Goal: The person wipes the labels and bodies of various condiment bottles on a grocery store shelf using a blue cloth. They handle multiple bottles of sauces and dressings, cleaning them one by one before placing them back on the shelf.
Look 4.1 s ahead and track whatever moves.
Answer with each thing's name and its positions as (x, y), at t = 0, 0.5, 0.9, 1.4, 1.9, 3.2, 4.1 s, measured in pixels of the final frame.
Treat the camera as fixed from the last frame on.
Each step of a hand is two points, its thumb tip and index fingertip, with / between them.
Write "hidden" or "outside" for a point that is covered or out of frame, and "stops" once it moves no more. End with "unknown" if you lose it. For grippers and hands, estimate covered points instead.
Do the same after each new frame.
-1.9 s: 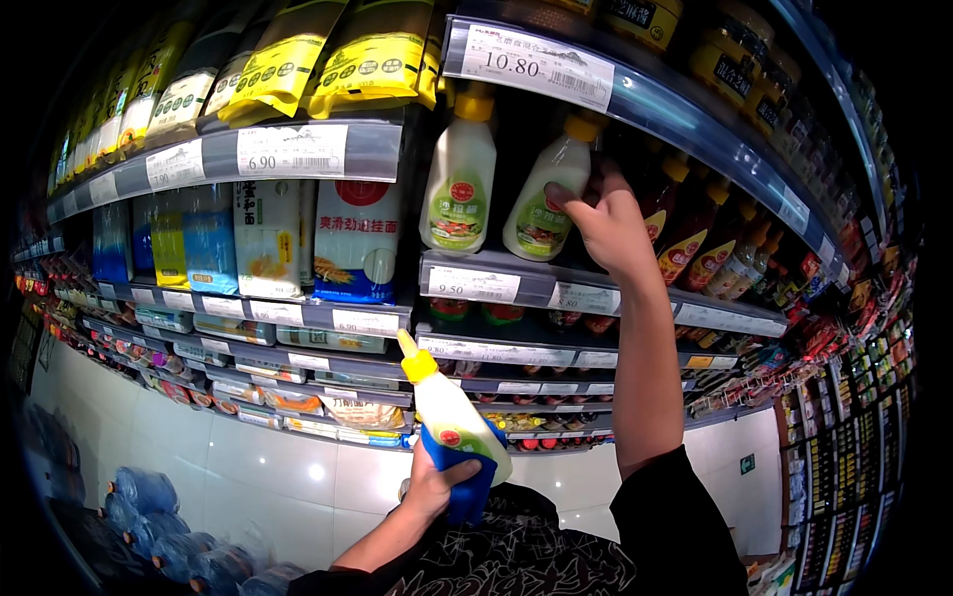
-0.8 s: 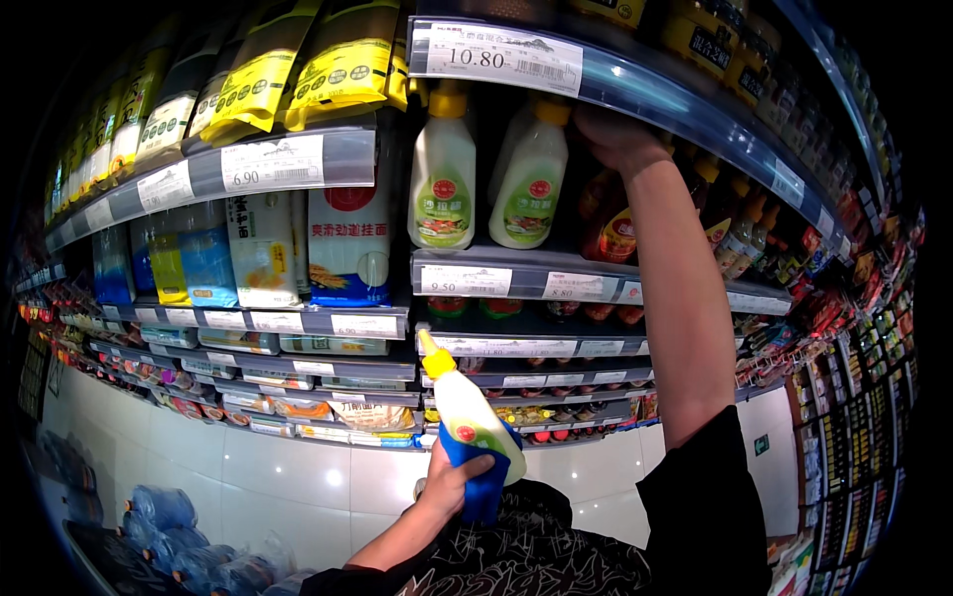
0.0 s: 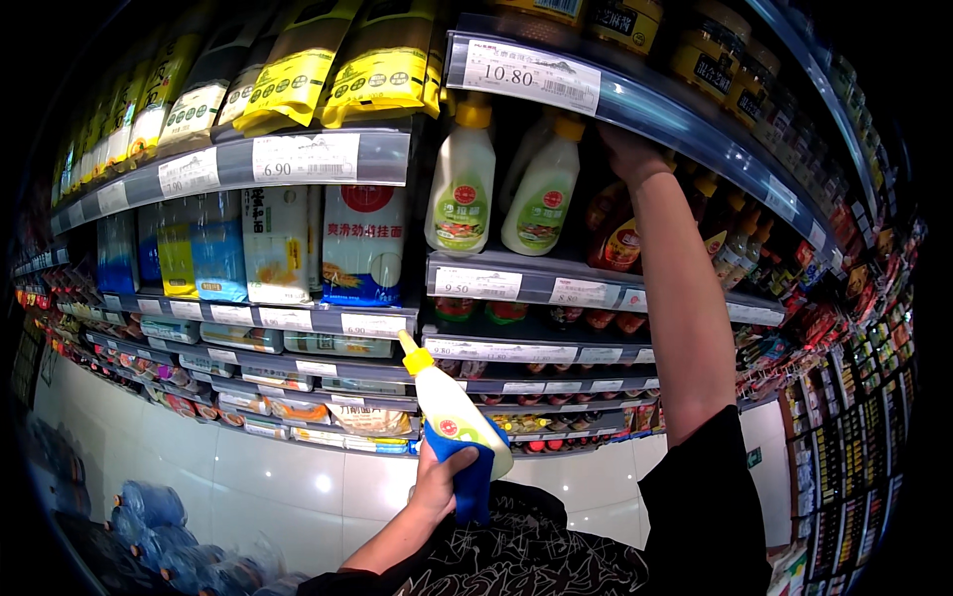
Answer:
left hand: (475, 452)/(460, 415) (471, 457)/(461, 419) (471, 457)/(465, 422) (484, 466)/(476, 428) stops
right hand: (582, 101)/(593, 90) (572, 79)/(581, 64) (572, 77)/(579, 63) (578, 79)/(584, 67) (575, 88)/(581, 74) (573, 128)/(566, 97) (573, 98)/(568, 99)

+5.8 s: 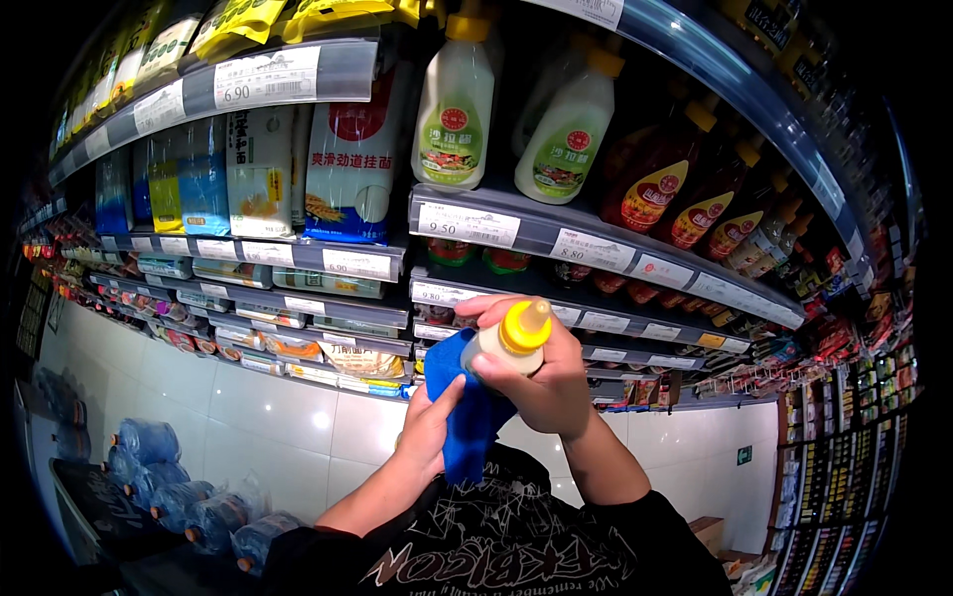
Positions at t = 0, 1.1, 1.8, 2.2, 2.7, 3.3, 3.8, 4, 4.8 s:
blue cloth: (463, 405) (462, 407) (470, 414) (466, 413) (471, 410) (471, 410) (472, 411) (474, 411) (406, 415)
white dressing bottle with yellow cap: (506, 346) (613, 195) (612, 166) (605, 162) (600, 148) (589, 150) (572, 148) (576, 146) (581, 141)
white dressing bottle with yellow cap: (453, 109) (453, 109) (453, 109) (453, 109) (453, 109) (453, 109) (453, 109) (453, 109) (478, 151)
left hand: (464, 380)/(473, 361) (468, 390)/(471, 370) (475, 396)/(478, 377) (473, 397)/(478, 378) (476, 393)/(480, 377) (477, 393)/(480, 377) (479, 393)/(482, 375) (479, 395)/(483, 375) (457, 409)/(447, 396)
right hand: (485, 362)/(490, 324) (627, 156)/(625, 151) (631, 109)/(623, 113) (613, 92)/(611, 100) (609, 80)/(611, 91) (586, 97)/(590, 106) (569, 84)/(602, 82) (574, 102)/(638, 86) (438, 158)/(500, 123)

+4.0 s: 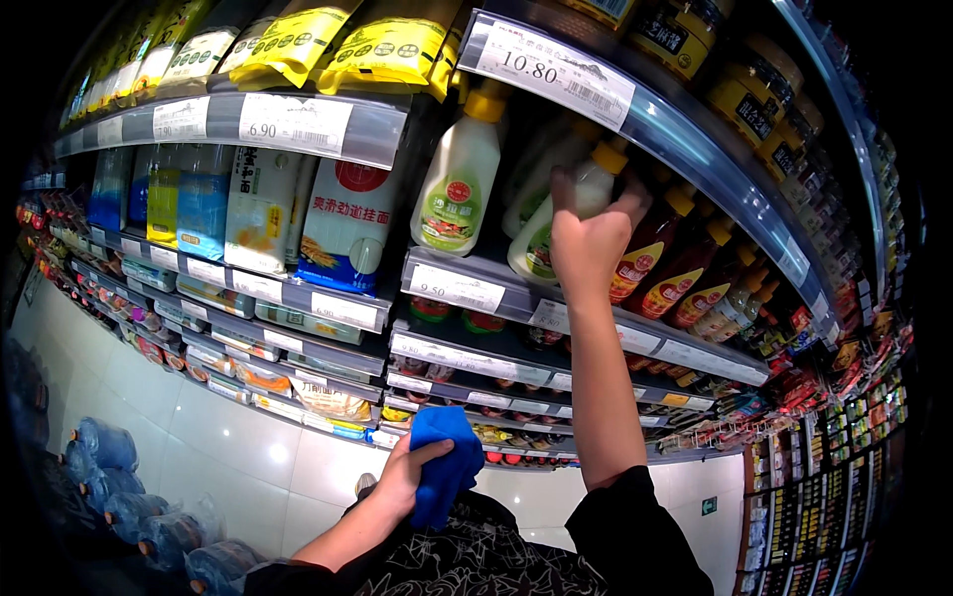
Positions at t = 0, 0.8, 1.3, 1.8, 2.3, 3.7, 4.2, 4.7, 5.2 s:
blue cloth: (444, 460) (377, 460) (363, 447) (360, 486) (360, 487) (383, 434) (341, 460) (310, 432) (317, 411)
white dressing bottle with yellow cap: (459, 179) (470, 223) (423, 429) (413, 490) (381, 473) (382, 410) (341, 400) (334, 402) (471, 413)
left hand: (449, 445)/(453, 427) (427, 457)/(418, 445) (364, 417)/(395, 401) (373, 441)/(408, 461) (373, 462)/(389, 447) (384, 433)/(374, 382) (334, 424)/(351, 404) (310, 414)/(327, 395) (297, 359)/(332, 372)
right hand: (562, 180)/(622, 167) (434, 226)/(494, 199) (391, 432)/(431, 394) (366, 494)/(365, 480) (379, 425)/(373, 412) (398, 494)/(409, 460) (354, 471)/(390, 460) (327, 475)/(359, 451) (400, 370)/(486, 330)

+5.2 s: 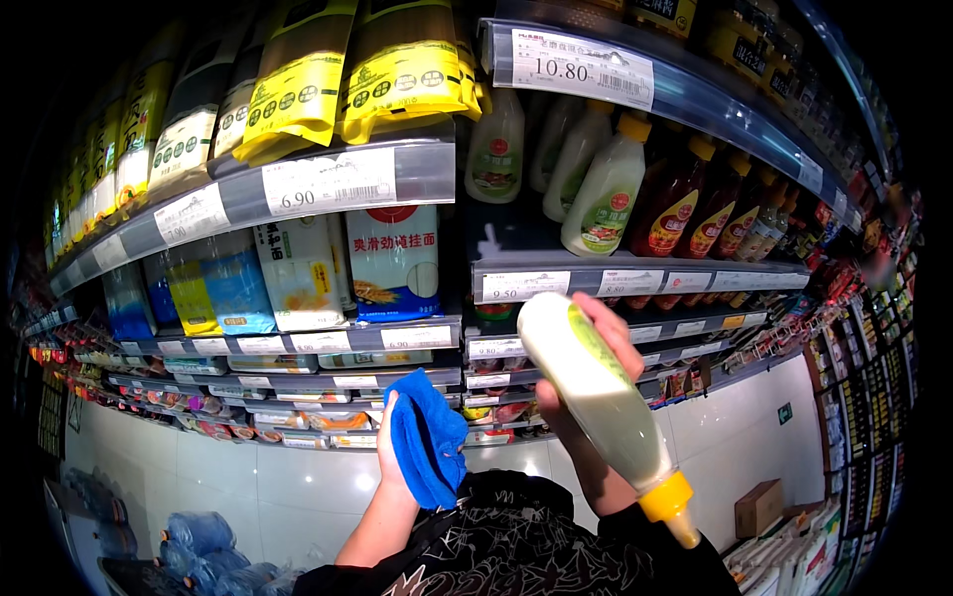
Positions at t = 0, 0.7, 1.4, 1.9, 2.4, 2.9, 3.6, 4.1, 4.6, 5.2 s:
blue cloth: (427, 438) (456, 457) (461, 460) (434, 459) (427, 472) (430, 475) (438, 477) (432, 470) (422, 476) (455, 520)
white dressing bottle with yellow cap: (599, 399) (540, 186) (553, 169) (555, 178) stops
white dressing bottle with yellow cap: (496, 149) (496, 149) (496, 149) (496, 149) hidden hidden (510, 175) (518, 267) (468, 438) (478, 489)
left hand: (393, 396)/(431, 397) (425, 420)/(462, 420) (435, 424)/(465, 422) (488, 455)/(483, 437) (485, 464)/(476, 453) (484, 468)/(476, 460) (489, 476)/(477, 466) (483, 461)/(470, 450) (399, 424)/(442, 411) (460, 436)/(498, 440)
right hand: (519, 380)/(588, 321) (507, 216)/(573, 178) (529, 206)/(586, 159) (475, 194)/(502, 140) (464, 116)/(482, 99) (454, 122)/(470, 108) (483, 169)/(511, 150) (525, 289)/(563, 252) (495, 436)/(513, 417) (460, 490)/(461, 474)

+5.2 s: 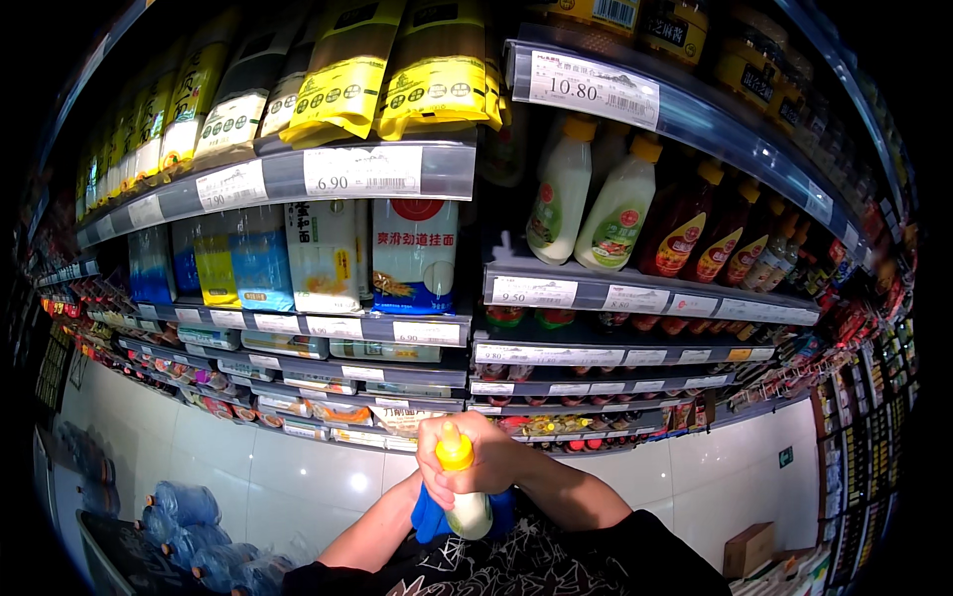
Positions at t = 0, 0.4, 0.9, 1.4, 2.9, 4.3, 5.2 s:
blue cloth: (438, 514) (449, 475) (460, 469) (440, 474) (414, 478) (414, 475) (400, 480)
white dressing bottle with yellow cap: (560, 195) (560, 195) (560, 195) (560, 195) (560, 195) (560, 195) (527, 190)
white dressing bottle with yellow cap: (463, 484) (466, 471) (481, 415) (458, 445) (408, 472) (407, 471) (391, 475)
white dressing bottle with yellow cap: (503, 153) hidden hidden hidden (495, 153) (451, 467) (432, 473)
left hand: (453, 433)/(489, 441) (435, 401)/(468, 405) (490, 468)/(476, 421) (462, 454)/(465, 420) (379, 450)/(416, 445) (372, 465)/(450, 435) (356, 484)/(441, 434)
right hand: (443, 478)/(446, 462) (450, 422)/(454, 412) (465, 348)/(474, 341) (423, 389)/(431, 379) (476, 135)/(499, 138) (449, 430)/(471, 422) (532, 157)/(544, 127)

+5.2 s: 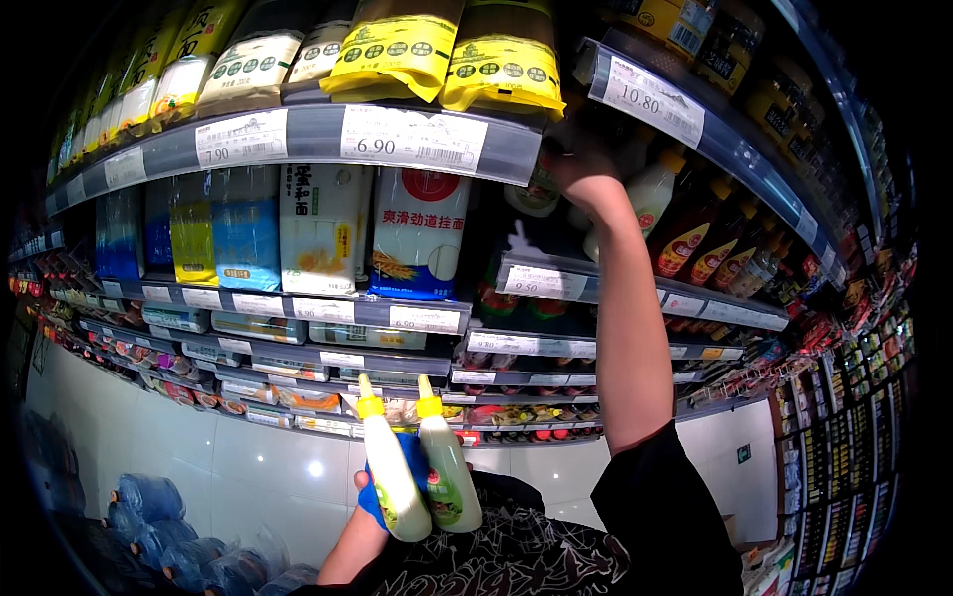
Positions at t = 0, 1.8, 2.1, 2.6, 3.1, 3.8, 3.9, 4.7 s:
blue cloth: (399, 474) (424, 483) (448, 470) (437, 472) (434, 475) (430, 474) (429, 474) (433, 454)
white dressing bottle with yellow cap: (390, 469) (462, 451) (550, 362) (558, 192) (556, 176) (550, 169) (548, 171) (540, 166)
white dressing bottle with yellow cap: (445, 466) (498, 480) (488, 475) (480, 464) (476, 466) (472, 464) (471, 463) (488, 452)
left hand: (355, 480)/(437, 424) (424, 473)/(481, 441) (436, 475)/(468, 442) (427, 465)/(467, 447) (423, 460)/(462, 446) (411, 458)/(458, 443) (409, 459)/(457, 443) (409, 418)/(454, 409)
right hand: (545, 150)/(559, 122) (451, 374)/(458, 369) (613, 335)/(628, 289) (584, 172)/(586, 140) (591, 134)/(594, 119) (578, 104)/(589, 78) (575, 108)/(585, 81) (485, 427)/(479, 422)

